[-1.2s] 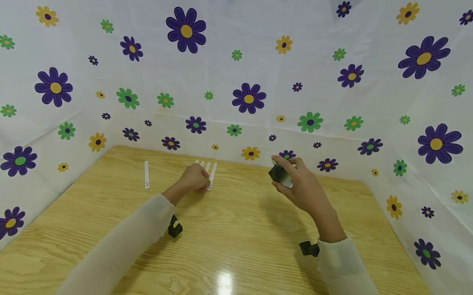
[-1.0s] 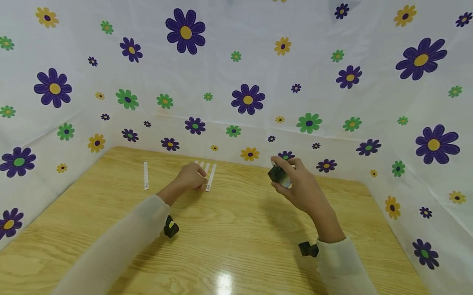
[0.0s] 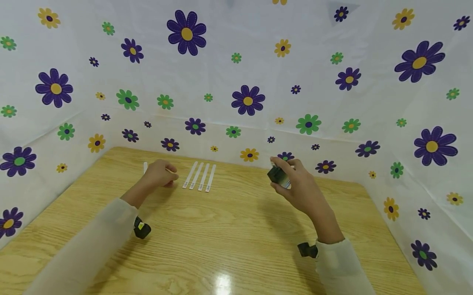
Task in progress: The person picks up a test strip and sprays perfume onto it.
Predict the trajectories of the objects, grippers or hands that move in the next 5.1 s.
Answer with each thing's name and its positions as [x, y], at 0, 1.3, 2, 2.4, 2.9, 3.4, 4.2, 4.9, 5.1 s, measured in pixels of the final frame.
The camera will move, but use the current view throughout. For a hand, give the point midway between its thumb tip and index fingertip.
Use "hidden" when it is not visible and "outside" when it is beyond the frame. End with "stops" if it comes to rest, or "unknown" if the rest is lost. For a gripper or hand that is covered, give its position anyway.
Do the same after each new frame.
white paper test strip: [145, 169] [145, 169] [146, 175] [148, 175] [149, 175] [149, 175] [153, 172] [168, 170] [173, 169]
left hand: [181, 174] [151, 180] [151, 180] [151, 181] [152, 180] [154, 182] [154, 179] [167, 178] [171, 177]

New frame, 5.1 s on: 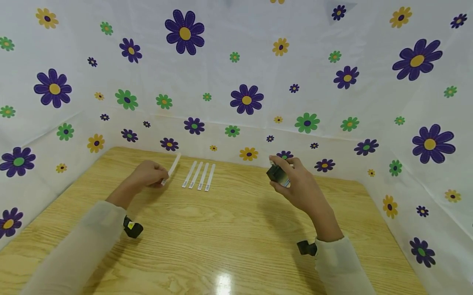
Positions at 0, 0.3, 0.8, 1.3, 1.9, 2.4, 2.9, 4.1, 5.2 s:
white paper test strip: [172, 169] [180, 169] [197, 169] [213, 172] [231, 176] [244, 181] stops
left hand: [171, 177] [179, 177] [194, 175] [210, 178] [226, 184] [238, 189] stops

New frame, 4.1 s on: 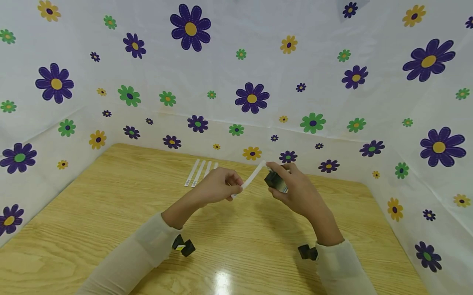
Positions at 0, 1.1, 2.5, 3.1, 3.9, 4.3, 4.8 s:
white paper test strip: [251, 179] [249, 178] [248, 178] [243, 174] [230, 172] [225, 173] [224, 176]
left hand: [244, 187] [243, 187] [241, 187] [238, 182] [229, 178] [225, 178] [223, 180]

